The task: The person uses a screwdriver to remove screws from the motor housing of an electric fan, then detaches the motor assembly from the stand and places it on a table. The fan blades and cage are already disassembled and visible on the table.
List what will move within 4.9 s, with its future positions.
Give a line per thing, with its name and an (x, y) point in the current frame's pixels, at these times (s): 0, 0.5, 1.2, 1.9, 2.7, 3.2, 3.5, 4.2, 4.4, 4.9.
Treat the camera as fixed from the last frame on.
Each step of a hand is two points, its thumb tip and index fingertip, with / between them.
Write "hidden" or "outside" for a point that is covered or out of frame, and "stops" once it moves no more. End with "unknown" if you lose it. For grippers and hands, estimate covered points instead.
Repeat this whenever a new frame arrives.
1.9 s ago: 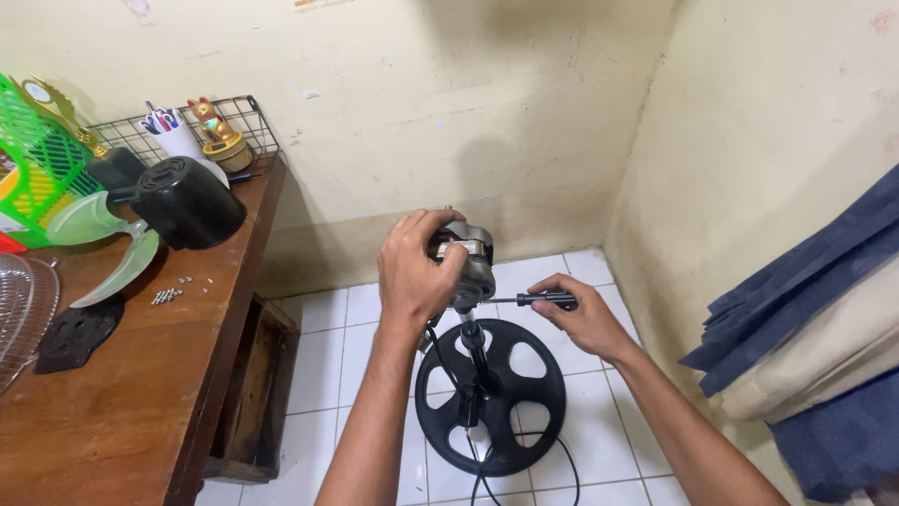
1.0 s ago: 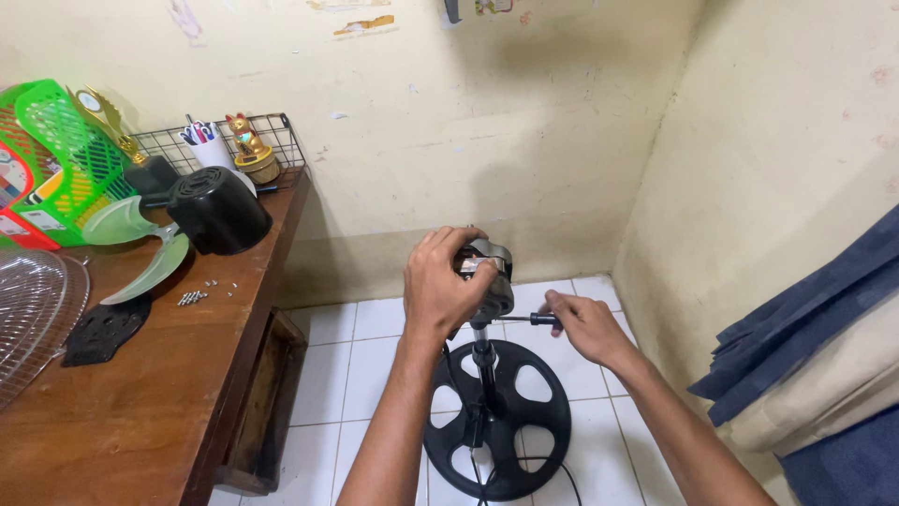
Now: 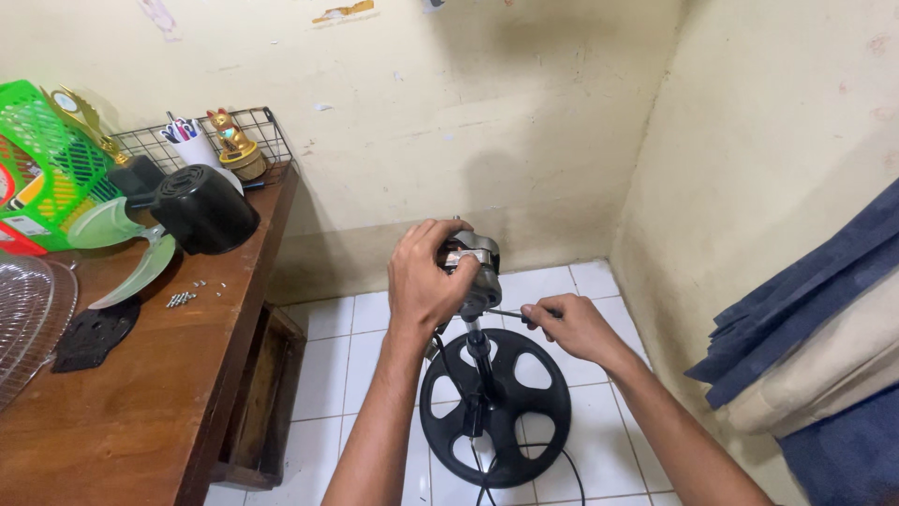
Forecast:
right hand: (525, 310)/(535, 329) (522, 295)/(534, 320) stops

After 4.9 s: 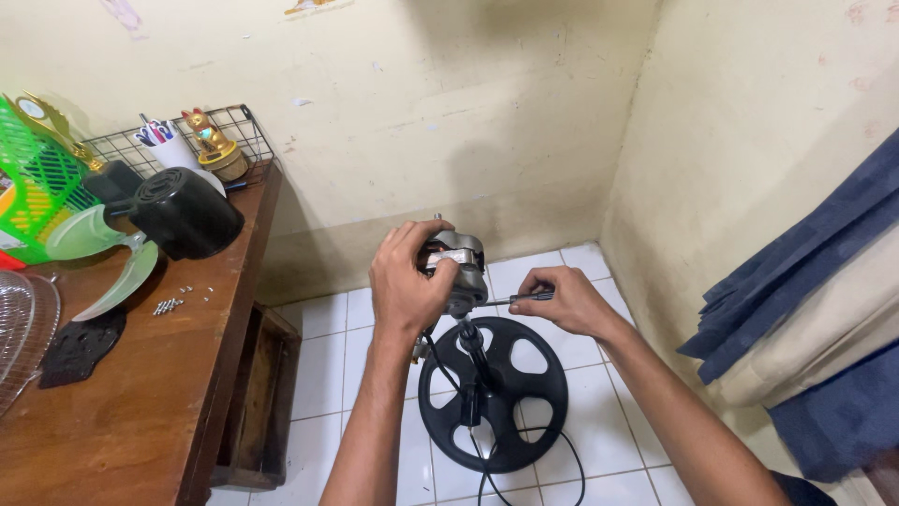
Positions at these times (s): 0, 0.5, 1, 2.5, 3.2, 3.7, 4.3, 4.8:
right hand: (514, 309)/(524, 303) (509, 293)/(524, 304) (502, 294)/(524, 286) (508, 305)/(515, 301) (507, 303)/(516, 301) (509, 292)/(522, 319) (504, 295)/(523, 323) (511, 318)/(519, 298)

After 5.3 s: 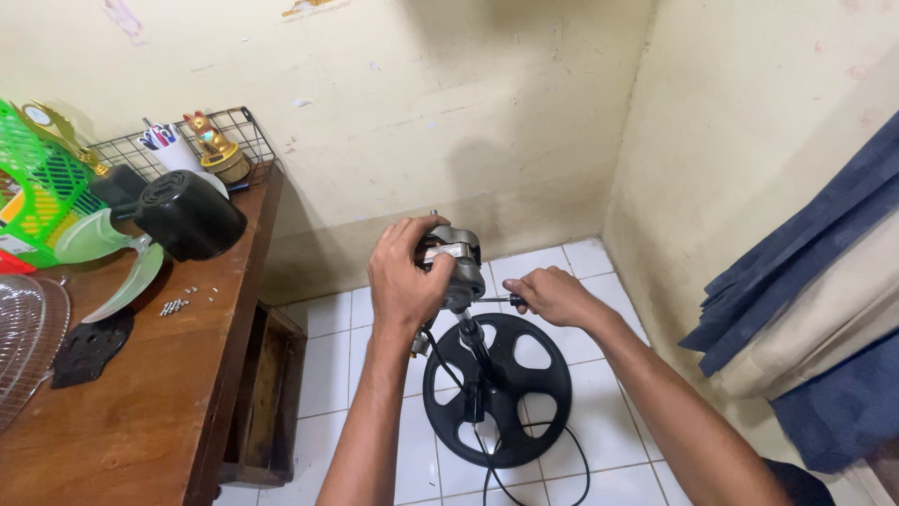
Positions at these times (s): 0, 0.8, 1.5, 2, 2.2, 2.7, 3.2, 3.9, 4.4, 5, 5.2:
black-handled screwdriver: (514, 299) (524, 245) (465, 250) (463, 290) (396, 334) (246, 363) (178, 349) (182, 344) (179, 344) stops
metal fan motor assembly: (451, 263) (449, 263) (448, 255) (435, 252) stops
left hand: (442, 253)/(441, 226) (435, 247)/(439, 223) (428, 238)/(440, 211) (413, 338)/(428, 302) (389, 388)/(399, 360) (248, 402)/(256, 388) (179, 370)/(169, 372) (194, 357)/(174, 358) (191, 351)/(173, 356) (184, 377)/(142, 382) (233, 373)/(198, 363)
right hand: (504, 282)/(525, 308) (498, 256)/(489, 252) (444, 259)/(437, 230) (446, 302)/(406, 244) (377, 348)/(343, 287) (243, 372)/(241, 343) (204, 356)/(201, 329) (206, 366)/(184, 330) (206, 364)/(180, 326) (239, 377)/(239, 323) (282, 378)/(283, 324)

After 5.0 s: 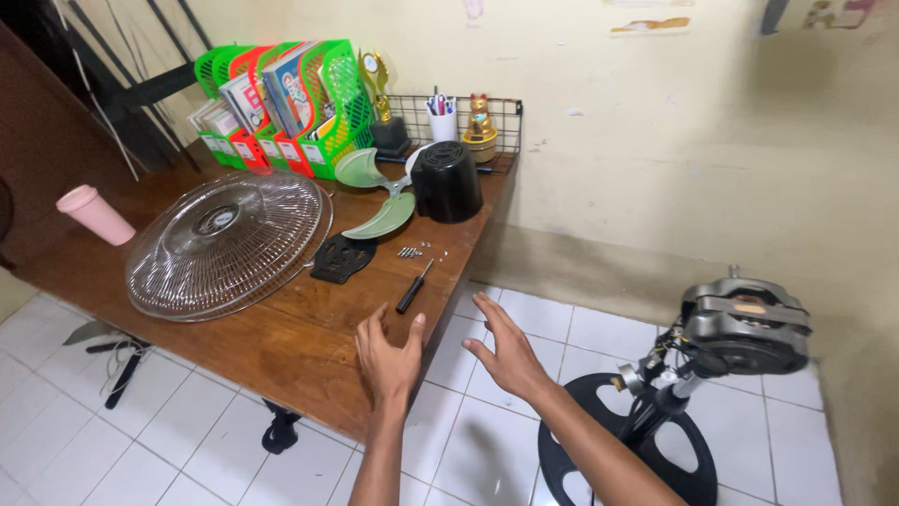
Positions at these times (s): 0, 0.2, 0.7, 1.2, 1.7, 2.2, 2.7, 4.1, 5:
metal fan motor assembly: (744, 326) (744, 326) (744, 326) (749, 319) (695, 327) (698, 332) (700, 333) (698, 390) (758, 493)
left hand: (421, 320)/(385, 306) (478, 342)/(446, 316) (712, 390)/(665, 317) (790, 350)/(742, 267) (781, 359)/(735, 281) (777, 380)/(735, 280) (783, 380)/(741, 282) (753, 434)/(675, 319) outside
right hand: (465, 343)/(478, 296) (528, 370)/(539, 320) (748, 404)/(775, 348) (751, 400)/(758, 373) (671, 382)/(673, 366) (683, 381)/(677, 363) (669, 380)/(670, 364) outside/(764, 386) outside/(811, 491)

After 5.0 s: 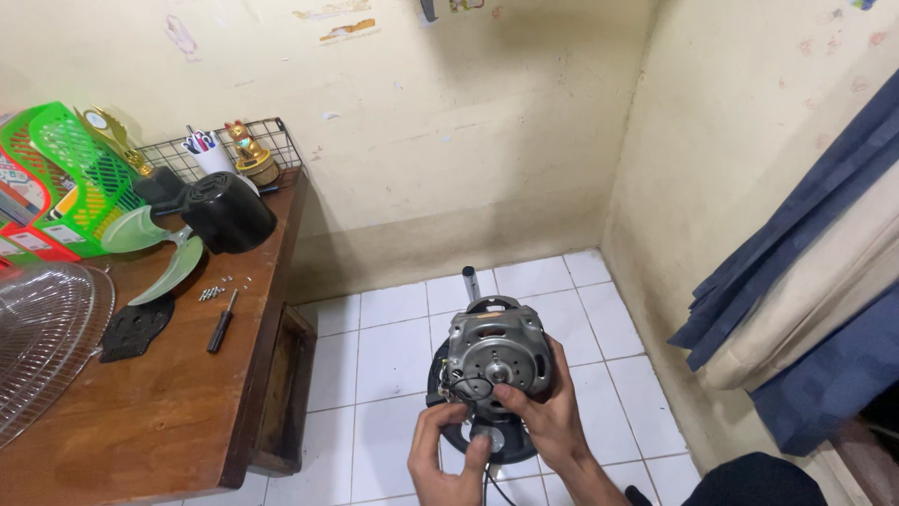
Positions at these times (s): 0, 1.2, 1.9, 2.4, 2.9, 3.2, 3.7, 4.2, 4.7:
metal fan motor assembly: (497, 354) (488, 338) (449, 341) (466, 363) (454, 349) (431, 337) (332, 324) (226, 334) (196, 360)
left hand: (483, 434)/(460, 412) (528, 391)/(443, 343) (431, 385)/(446, 346) (420, 389)/(469, 362) (415, 371)/(462, 355) (391, 358)/(446, 345) (303, 339)/(358, 339) (183, 343)/(246, 342) (163, 363)/(214, 365)
right hand: (498, 388)/(521, 335) (470, 381)/(527, 333) (489, 456)/(469, 381) (489, 372)/(503, 321) (472, 355)/(486, 312) (448, 342)/(469, 298) (327, 323)/(374, 277) (226, 340)/(287, 293) (187, 362)/(250, 320)

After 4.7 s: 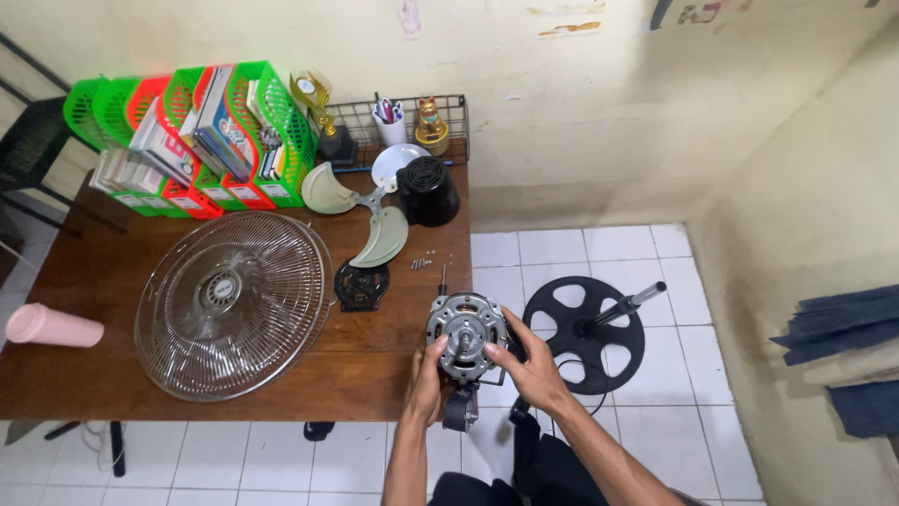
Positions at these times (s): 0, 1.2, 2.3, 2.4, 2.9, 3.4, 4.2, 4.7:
metal fan motor assembly: (466, 337) (380, 351) (383, 346) (383, 344) (379, 347) (381, 348) (384, 367) (389, 355)
left hand: (441, 337)/(462, 336) (361, 343)/(375, 353) (373, 375)/(363, 363) (378, 383)/(367, 369) (369, 361)/(359, 354) (366, 344)/(369, 347) (367, 357)/(367, 365) (364, 350)/(360, 341)
right hand: (487, 348)/(502, 309) (386, 353)/(408, 336) (388, 383)/(405, 357) (383, 386)/(398, 361) (375, 391)/(391, 360) (395, 393)/(390, 347) (401, 407)/(396, 357) (401, 379)/(407, 335)

